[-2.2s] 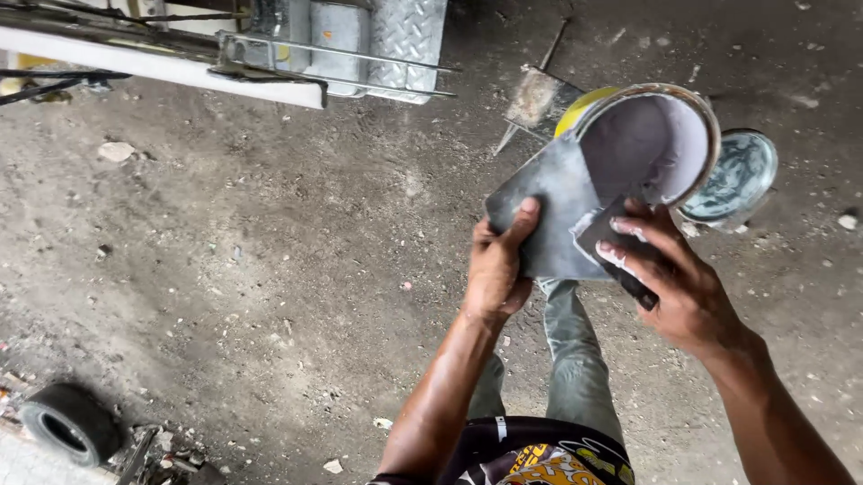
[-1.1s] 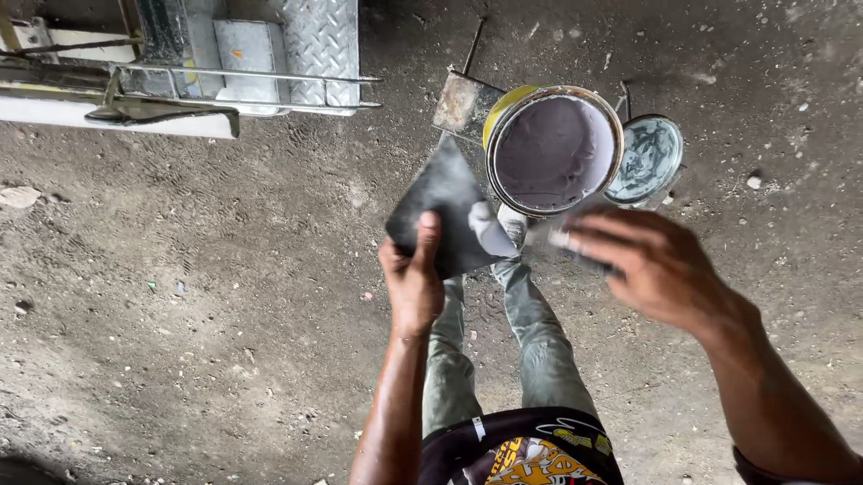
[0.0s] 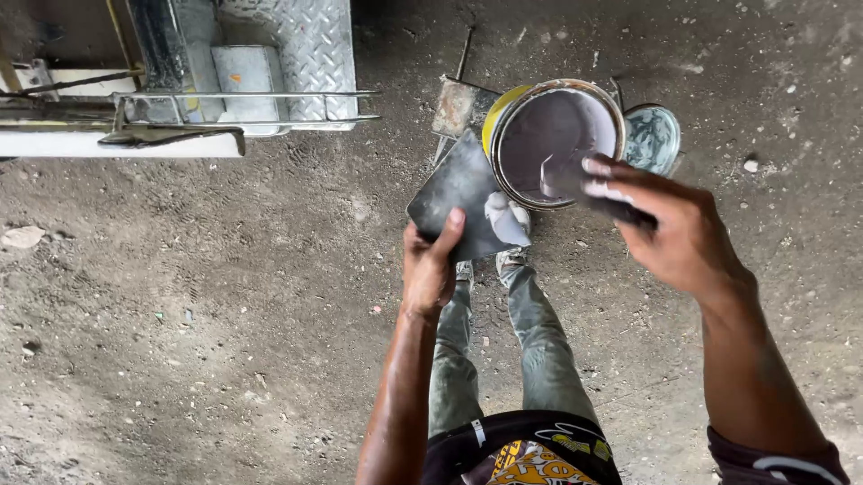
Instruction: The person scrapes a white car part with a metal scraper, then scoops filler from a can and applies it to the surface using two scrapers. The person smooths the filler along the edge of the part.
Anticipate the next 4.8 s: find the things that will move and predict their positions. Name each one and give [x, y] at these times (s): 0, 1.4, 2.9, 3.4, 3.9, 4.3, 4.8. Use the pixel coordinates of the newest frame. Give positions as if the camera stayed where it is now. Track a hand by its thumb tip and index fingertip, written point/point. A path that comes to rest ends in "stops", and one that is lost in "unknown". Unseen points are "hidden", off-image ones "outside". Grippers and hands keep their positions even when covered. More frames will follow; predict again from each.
large metal scraper plate: [465, 202] [518, 246] [490, 289] [480, 298] [481, 290] [467, 324] outside
metal scraper with black grip: [591, 186] [593, 275] [494, 227] [480, 232] [473, 226] [449, 253] [350, 432]
round metal can lid: [647, 143] [647, 143] [647, 140] [565, 148] [554, 148] stops
white hardener tube with red tip: hidden hidden hidden [652, 166] [652, 154] [653, 147] [649, 343]
left hand: [460, 217]/[459, 194] [500, 248]/[503, 262] [471, 284]/[474, 276] [457, 292]/[460, 281] [462, 285]/[468, 279] [443, 320]/[452, 306] outside/[400, 471]
right hand: [611, 208]/[597, 183] [571, 311]/[581, 294] [639, 212]/[649, 211] [567, 222]/[565, 205] [600, 158]/[616, 118] [632, 163]/[667, 135] [614, 358]/[651, 315]

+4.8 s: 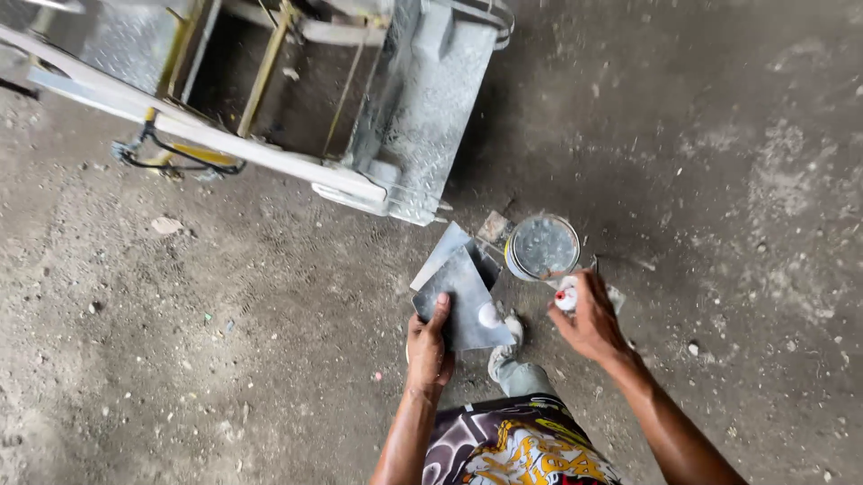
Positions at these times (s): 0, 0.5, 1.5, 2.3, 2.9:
large metal scraper plate: [460, 303] [349, 331] [328, 381] [421, 352] [437, 353]
metal scraper with black grip: [452, 252] [334, 263] [313, 320] [408, 299] [416, 304]
white hardener tube with red tip: [568, 295] [468, 361] [423, 406] [499, 378] [541, 276]
left hand: [445, 292]/[455, 291] [320, 332]/[339, 319] [305, 383]/[328, 371] [399, 347]/[414, 343] [417, 352]/[428, 345]
right hand: [552, 302]/[569, 280] [444, 354]/[460, 354] [421, 395]/[427, 409] [488, 367]/[503, 375] [523, 285]/[537, 272]

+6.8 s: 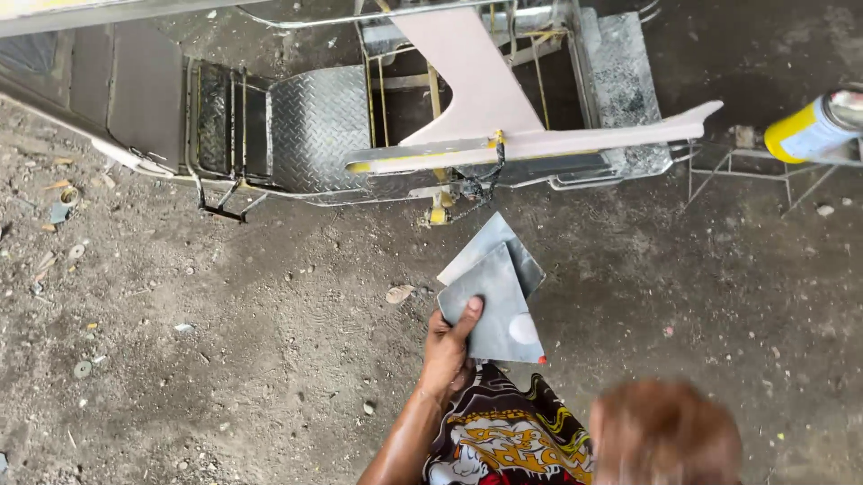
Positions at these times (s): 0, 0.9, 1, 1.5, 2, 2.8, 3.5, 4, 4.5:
large metal scraper plate: [491, 307] [484, 288] [495, 294] [524, 276] [571, 320] [573, 334] [575, 341] [609, 345] [564, 327]
metal scraper with black grip: [491, 245] [553, 340] [549, 327] [555, 368] [614, 413] [660, 412] [618, 426] [614, 406] [598, 411]
left hand: [477, 300]/[487, 300] [466, 286]/[463, 304] [483, 293]/[467, 318] [518, 279]/[509, 295] [562, 311]/[547, 329] [562, 319]/[555, 331] [577, 330]/[577, 337] [595, 359]/[578, 373] [552, 327]/[555, 334]
right hand: [660, 442]/[662, 429] [538, 372]/[551, 330] [510, 364]/[523, 331] [519, 396]/[534, 364] [571, 438]/[590, 401] [602, 452]/[620, 413] [577, 454]/[590, 416] [579, 436]/[596, 401] [563, 449]/[581, 415]

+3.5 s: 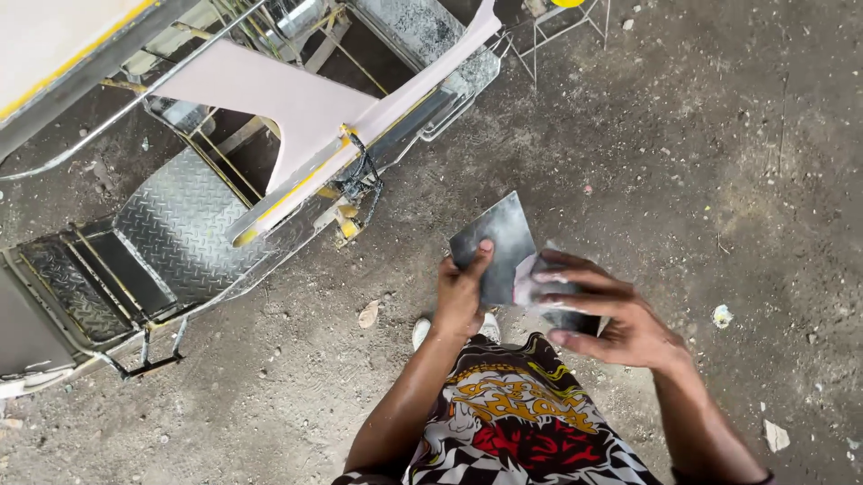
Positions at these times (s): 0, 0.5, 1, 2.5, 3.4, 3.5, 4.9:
large metal scraper plate: [496, 252] [518, 237] [479, 248] [451, 251] [470, 274] [468, 264] [369, 199]
metal scraper with black grip: [560, 292] [550, 280] [541, 292] [500, 288] [548, 246] [547, 262] [442, 216]
left hand: [490, 244]/[497, 248] [514, 255]/[513, 275] [470, 255]/[478, 258] [454, 270]/[465, 270] [455, 274]/[473, 277] [458, 262]/[476, 278] [369, 206]/[388, 218]
right hand: [547, 336]/[535, 301] [544, 321]/[535, 286] [538, 339]/[530, 305] [502, 320]/[483, 292] [560, 287]/[540, 258] [566, 315]/[540, 290] [449, 247]/[429, 222]

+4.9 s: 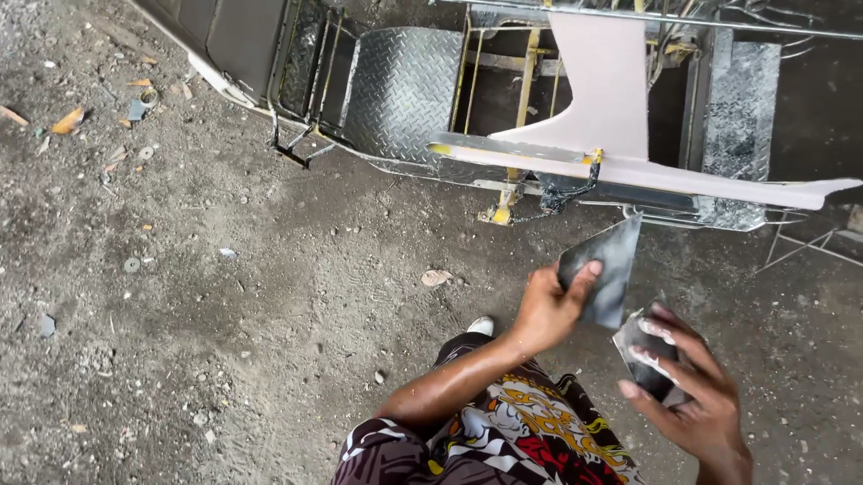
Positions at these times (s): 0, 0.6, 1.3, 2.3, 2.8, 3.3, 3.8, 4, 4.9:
large metal scraper plate: [603, 269] [604, 291] [630, 329] [606, 332] [608, 325] [623, 328] [653, 330] [665, 322] [741, 248]
metal scraper with black grip: [647, 353] [693, 344] [665, 390] [642, 394] [693, 388] [658, 383] [678, 375] [672, 377] [811, 311]
left hand: [599, 277]/[594, 296] [598, 284]/[591, 308] [622, 311]/[623, 323] [597, 320]/[595, 337] [604, 316]/[595, 338] [615, 316]/[619, 324] [643, 334]/[630, 348] [664, 327]/[640, 341] [742, 238]/[727, 245]
right hand: [620, 377]/[630, 344] [643, 382]/[654, 349] [626, 426]/[647, 388] [610, 435]/[630, 399] [634, 425]/[651, 384] [614, 424]/[636, 385] [635, 403]/[658, 372] [629, 404]/[647, 369] [794, 337]/[792, 315]

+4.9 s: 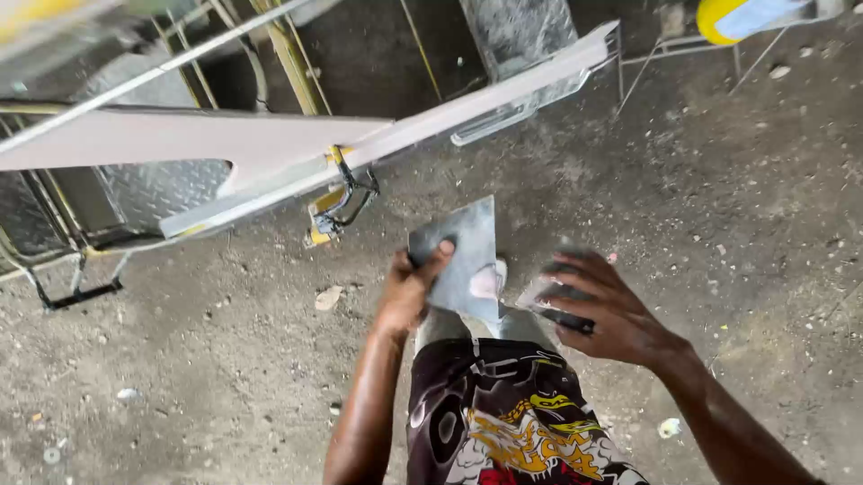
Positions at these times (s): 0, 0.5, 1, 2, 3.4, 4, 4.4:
large metal scraper plate: [460, 257] [434, 208] [406, 229] [407, 230] [438, 245] [439, 239] [434, 236]
metal scraper with black grip: [558, 290] [487, 210] [445, 129] [464, 125] [509, 107] [496, 107] [486, 114]
left hand: [449, 253]/[451, 254] [424, 202]/[417, 226] [395, 225]/[403, 230] [399, 224]/[407, 238] [428, 240]/[435, 254] [430, 231]/[438, 245] [427, 230]/[433, 241]
right hand: [550, 330]/[540, 305] [491, 243]/[477, 223] [428, 149]/[435, 127] [447, 145]/[455, 125] [493, 125]/[501, 103] [481, 129]/[488, 105] [470, 133]/[477, 109]

